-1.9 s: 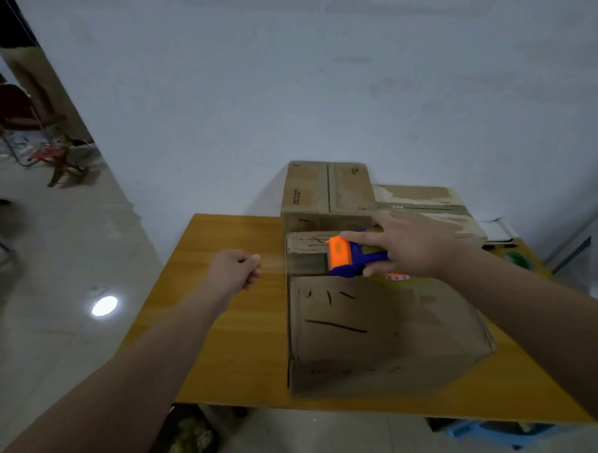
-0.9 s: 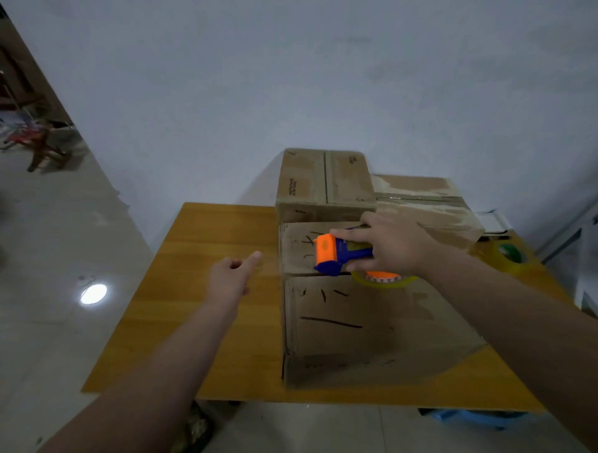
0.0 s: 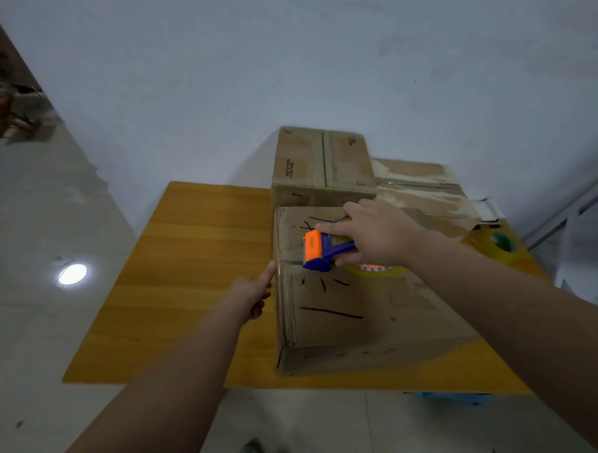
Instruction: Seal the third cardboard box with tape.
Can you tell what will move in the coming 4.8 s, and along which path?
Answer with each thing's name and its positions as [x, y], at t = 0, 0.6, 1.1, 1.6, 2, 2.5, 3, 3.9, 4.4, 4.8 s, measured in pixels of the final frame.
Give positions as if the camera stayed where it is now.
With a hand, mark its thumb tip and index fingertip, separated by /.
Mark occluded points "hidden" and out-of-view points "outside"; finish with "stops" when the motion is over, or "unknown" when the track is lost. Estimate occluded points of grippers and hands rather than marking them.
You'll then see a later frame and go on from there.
blue and orange tape dispenser: [351, 254] [349, 254] [367, 245] [368, 236] [373, 235] [393, 239] [426, 256] [431, 249] [420, 257] [518, 259]
cardboard box with black handwriting: [366, 291] [366, 291] [366, 291] [366, 291] [366, 291] [358, 292] [366, 290] [357, 293] [349, 292] [354, 287]
left hand: [275, 261]/[273, 289] [264, 230]/[287, 246] [332, 295]/[291, 232] [326, 291]/[293, 232] [321, 290]/[302, 231] [309, 282]/[295, 228] [360, 278]/[323, 231] [370, 277]/[336, 228] [368, 273]/[339, 234] [372, 275]/[336, 234]
right hand: [330, 259]/[313, 216] [326, 259]/[313, 217] [329, 226]/[335, 213] [327, 221]/[313, 209] [330, 220]/[314, 217] [361, 249]/[336, 221] [397, 259]/[372, 236] [377, 246]/[347, 222] [396, 274]/[382, 242] [477, 268]/[449, 241]

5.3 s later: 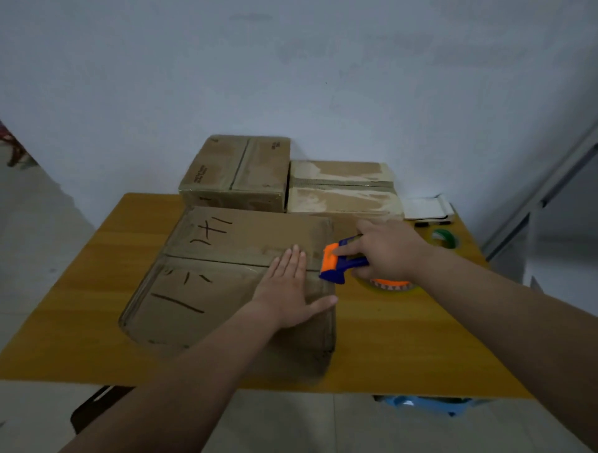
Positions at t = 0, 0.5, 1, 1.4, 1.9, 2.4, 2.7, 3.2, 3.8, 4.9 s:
blue and orange tape dispenser: [364, 265] [320, 272] [371, 282] [337, 299] [353, 301] [340, 317] stops
cardboard box with black handwriting: [238, 285] [197, 278] [196, 276] [197, 275] [197, 275] [197, 275] [197, 275] [197, 275] [197, 275] [163, 289]
left hand: [339, 299]/[304, 247] [283, 288]/[264, 245] [291, 271]/[282, 239] [290, 270]/[282, 239] [293, 271]/[281, 241] [291, 271]/[279, 241] [292, 270]/[280, 241] [289, 276]/[280, 241] [277, 275]/[272, 245] [199, 293]/[204, 256]
right hand: [343, 267]/[325, 242] [306, 279]/[291, 246] [358, 287]/[342, 259] [322, 292]/[321, 282] [347, 280]/[355, 272] [342, 289]/[353, 283] [307, 239]/[291, 257] [313, 262]/[321, 269] [286, 272]/[289, 282] [231, 258]/[264, 234]

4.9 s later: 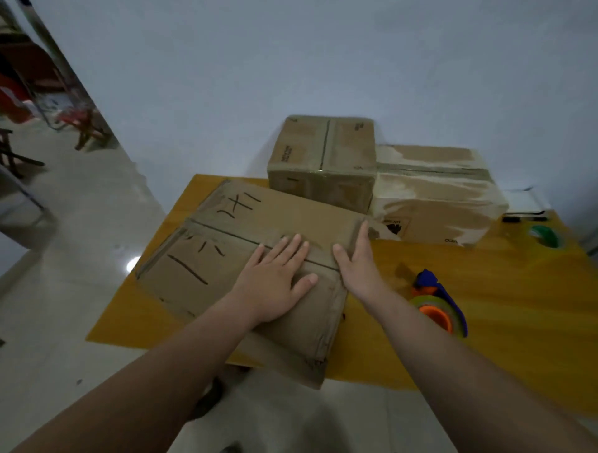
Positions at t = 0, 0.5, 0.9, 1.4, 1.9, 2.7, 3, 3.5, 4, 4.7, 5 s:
blue and orange tape dispenser: [435, 306] [435, 306] [435, 306] [435, 306] [421, 321] [272, 295] [220, 293] [204, 356] [332, 384] [291, 374] [277, 385]
cardboard box with black handwriting: [257, 269] [200, 255] [203, 238] [199, 235] [199, 235] [199, 235] [196, 236] [184, 265] [311, 275] [319, 271] [319, 271]
left hand: [315, 276]/[308, 238] [218, 313]/[231, 254] [185, 285]/[213, 243] [309, 292]/[329, 271] [352, 291]/[357, 280] [235, 244]/[239, 267] [153, 271]/[160, 235] [129, 312]/[145, 268] [265, 330]/[275, 282] [267, 312]/[271, 328] [244, 315]/[239, 328]
right hand: [335, 241]/[366, 218] [262, 254]/[276, 235] [232, 268]/[257, 256] [381, 304]/[395, 292] [425, 323]/[443, 306] [281, 305]/[290, 255] [230, 293]/[240, 252] [217, 353]/[224, 305] [334, 382]/[357, 326] [299, 387]/[317, 320] [289, 393]/[290, 313]

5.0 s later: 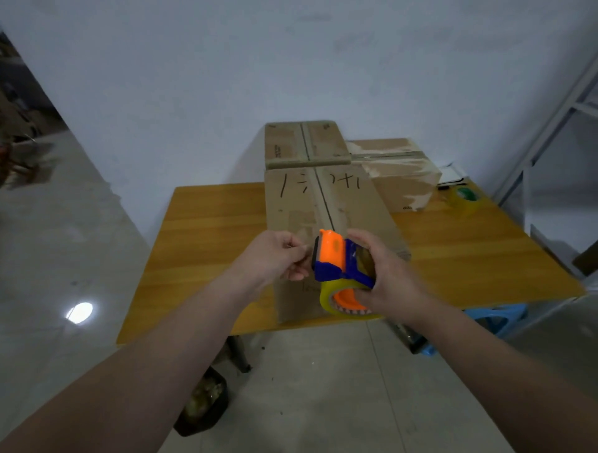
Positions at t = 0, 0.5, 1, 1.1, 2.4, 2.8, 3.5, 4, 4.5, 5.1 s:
blue and orange tape dispenser: [346, 275] [369, 265] [348, 251] [347, 251] [348, 254] [349, 252] [349, 251] [348, 255] [405, 241] [415, 243]
left hand: [305, 247]/[305, 255] [234, 254]/[235, 265] [244, 255]/[228, 271] [244, 256]/[228, 273] [244, 307]/[237, 270] [264, 264]/[273, 271] [281, 289]/[292, 244] [292, 279]/[301, 247] [308, 279]/[302, 243] [348, 289]/[336, 240]
right hand: [345, 292]/[343, 231] [356, 275]/[340, 230] [330, 255]/[310, 230] [329, 253]/[308, 229] [339, 260]/[321, 237] [336, 260]/[319, 238] [336, 260]/[317, 235] [334, 263]/[316, 235] [387, 260]/[358, 225] [395, 254]/[371, 234]

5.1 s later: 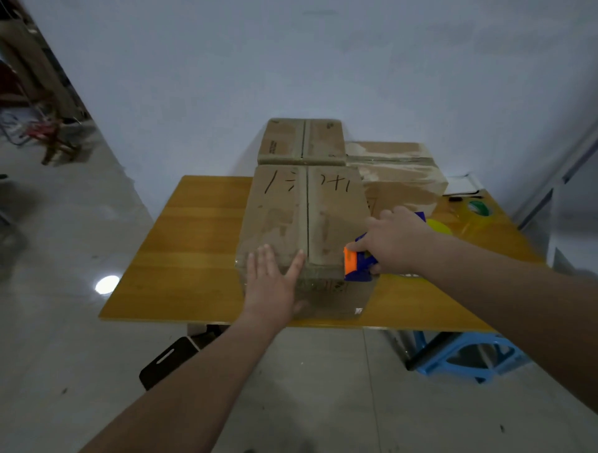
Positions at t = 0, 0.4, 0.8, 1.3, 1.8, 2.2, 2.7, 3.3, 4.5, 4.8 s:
blue and orange tape dispenser: [378, 254] [381, 256] [415, 260] [417, 261] [466, 264] [471, 270] [451, 282] [406, 295] [401, 288] [401, 288]
left hand: [311, 293]/[302, 242] [336, 289]/[334, 244] [335, 288]/[340, 245] [368, 288]/[361, 245] [373, 290]/[374, 247] [372, 282]/[376, 245] [371, 279]/[373, 245] [369, 293]/[362, 258] [342, 287]/[351, 248] [344, 286]/[350, 247]
right hand: [360, 263]/[339, 239] [360, 266]/[344, 240] [398, 274]/[369, 234] [397, 270]/[372, 238] [449, 277]/[423, 237] [454, 282]/[427, 247] [428, 295]/[424, 288] [406, 273]/[419, 271] [391, 286]/[388, 264] [364, 305]/[380, 264]

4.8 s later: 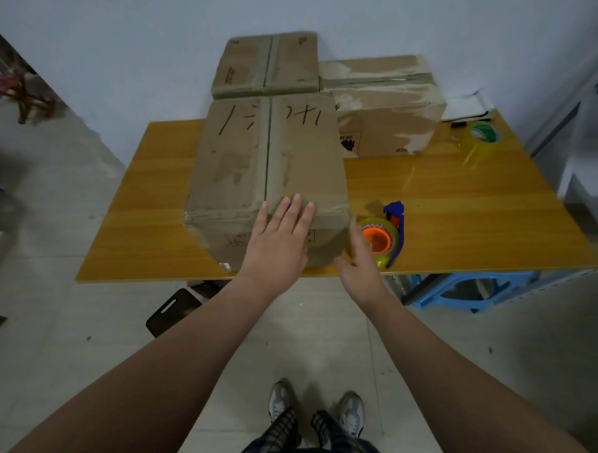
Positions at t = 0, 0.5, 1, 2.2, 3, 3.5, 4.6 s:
left hand: [307, 238]/[310, 193] [304, 239]/[311, 193] [301, 239]/[310, 194] [196, 201]/[208, 178] [243, 199]/[253, 170] [291, 227]/[287, 174] [331, 222]/[329, 177]
right hand: [333, 255]/[351, 209] [349, 230]/[354, 208] [328, 223]/[353, 159] [214, 195]/[229, 165] [259, 184]/[279, 157] [315, 233]/[316, 183] [343, 179]/[341, 181]

